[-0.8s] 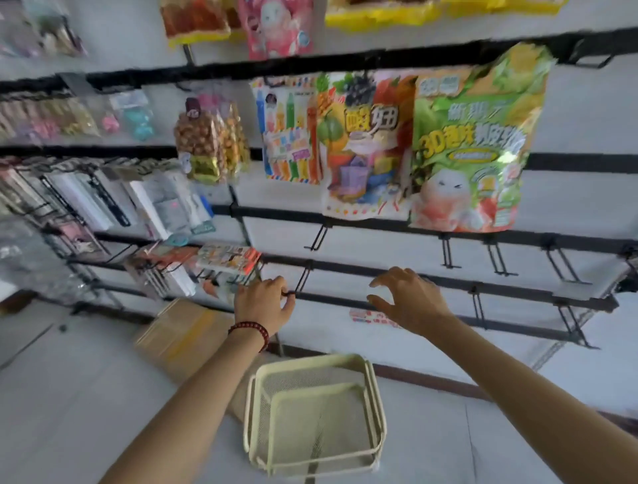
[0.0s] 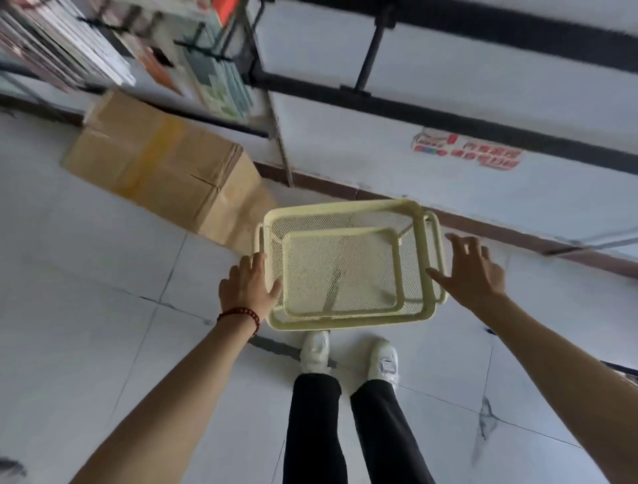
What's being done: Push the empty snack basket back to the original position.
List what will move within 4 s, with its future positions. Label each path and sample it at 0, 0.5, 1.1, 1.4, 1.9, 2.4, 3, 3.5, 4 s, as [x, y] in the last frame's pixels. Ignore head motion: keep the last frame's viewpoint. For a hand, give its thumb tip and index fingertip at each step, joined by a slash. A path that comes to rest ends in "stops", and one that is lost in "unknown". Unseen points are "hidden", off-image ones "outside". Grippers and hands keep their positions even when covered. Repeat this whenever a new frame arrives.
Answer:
pale yellow mesh basket: [347, 265] [347, 264] [359, 294] [415, 302] [577, 436] outside hidden hidden hidden
left hand: [280, 275]/[262, 254] [279, 276]/[249, 258] [274, 268]/[254, 272] [304, 262]/[279, 252] [558, 288]/[502, 263] unknown
right hand: [426, 269]/[450, 234] [420, 259]/[445, 239] [480, 277]/[488, 270] outside outside unknown

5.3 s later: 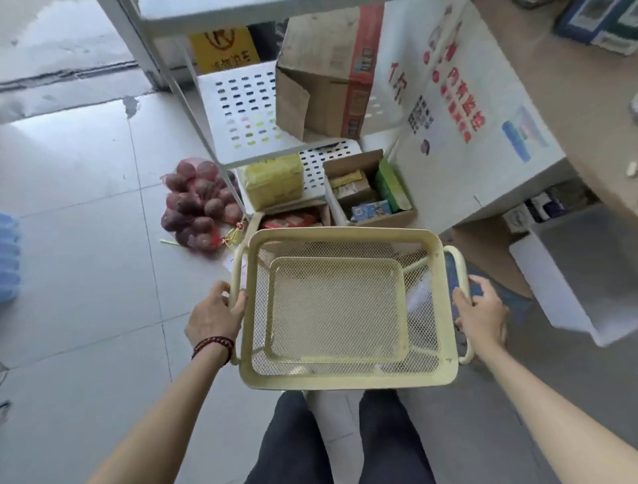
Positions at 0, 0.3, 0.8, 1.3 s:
pale yellow mesh basket: [346, 308] [346, 296] [355, 289] [360, 277]
left hand: [242, 287]/[233, 296] [253, 297]/[246, 308] [279, 300]/[273, 308] [293, 291]/[281, 283]
right hand: [456, 289]/[464, 279] [430, 264]/[435, 258] [420, 256]/[423, 251] [421, 247]/[422, 240]

